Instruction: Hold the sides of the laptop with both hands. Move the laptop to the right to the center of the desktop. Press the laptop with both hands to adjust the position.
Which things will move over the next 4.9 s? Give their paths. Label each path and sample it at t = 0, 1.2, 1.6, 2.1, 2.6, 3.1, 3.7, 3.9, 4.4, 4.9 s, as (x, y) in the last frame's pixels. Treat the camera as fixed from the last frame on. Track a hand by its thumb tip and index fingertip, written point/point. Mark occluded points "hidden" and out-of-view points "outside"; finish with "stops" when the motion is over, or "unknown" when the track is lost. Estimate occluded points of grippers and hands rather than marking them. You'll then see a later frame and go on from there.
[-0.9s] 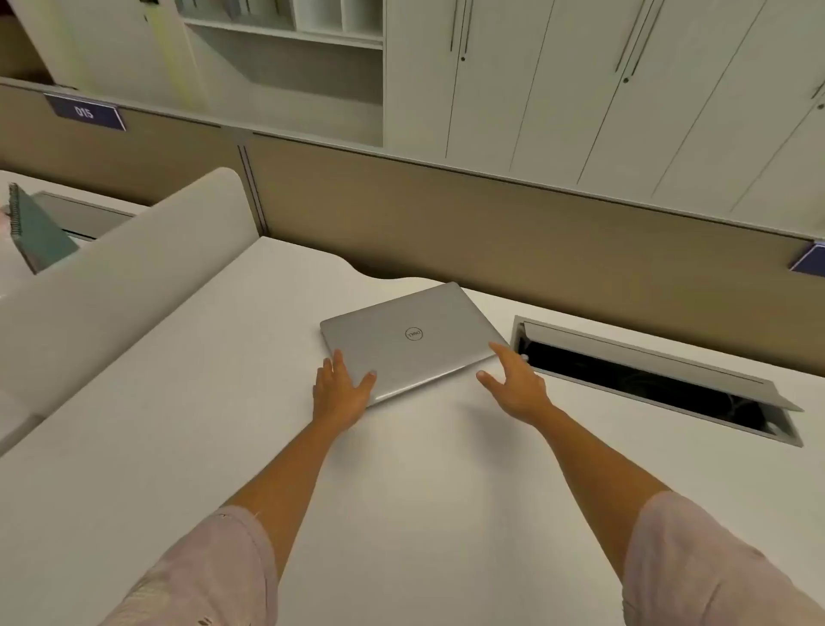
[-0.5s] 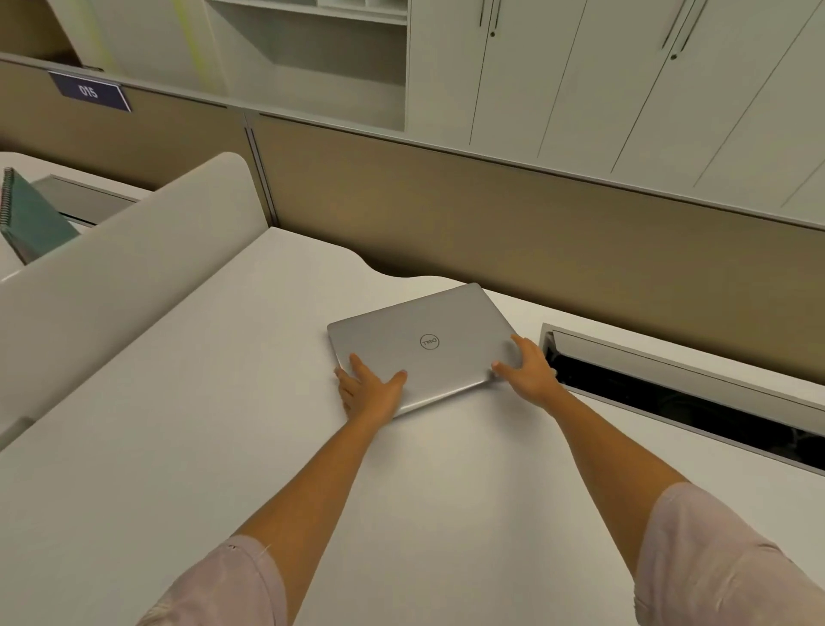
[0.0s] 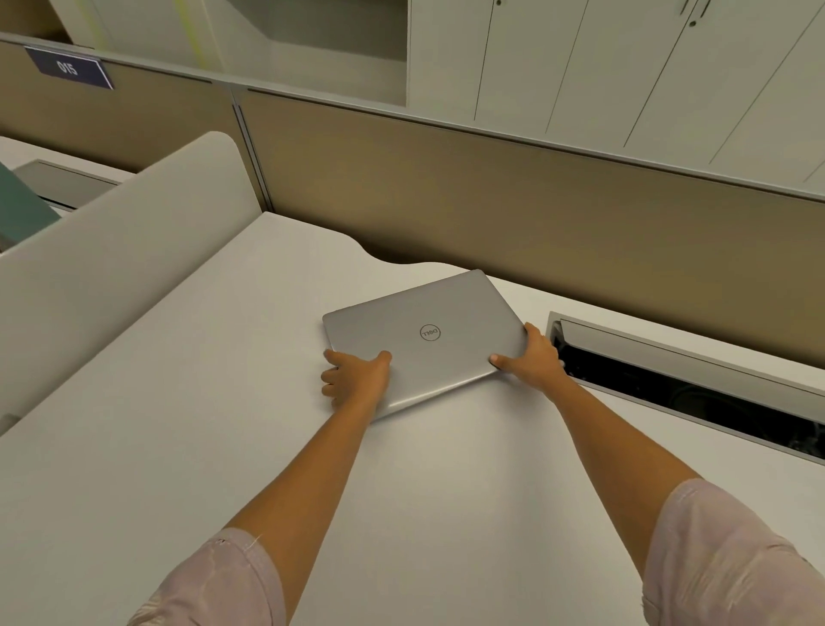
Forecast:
silver Dell laptop: (429, 338) (448, 426) (511, 502) (576, 609) (575, 603) (579, 611) outside (586, 621) (583, 607) (587, 619)
left hand: (385, 355)/(329, 357) (370, 442)/(355, 440) (417, 508)/(399, 502) (472, 592)/(454, 572) (474, 578)/(436, 563) (476, 610)/(425, 539) outside/(474, 574) outside/(479, 569) outside/(494, 550) outside/(499, 544)
right hand: (488, 357)/(524, 329) (520, 469)/(565, 427) (595, 568)/(647, 515) outside outside outside outside/(700, 624) outside/(697, 606) outside/(705, 622) outside

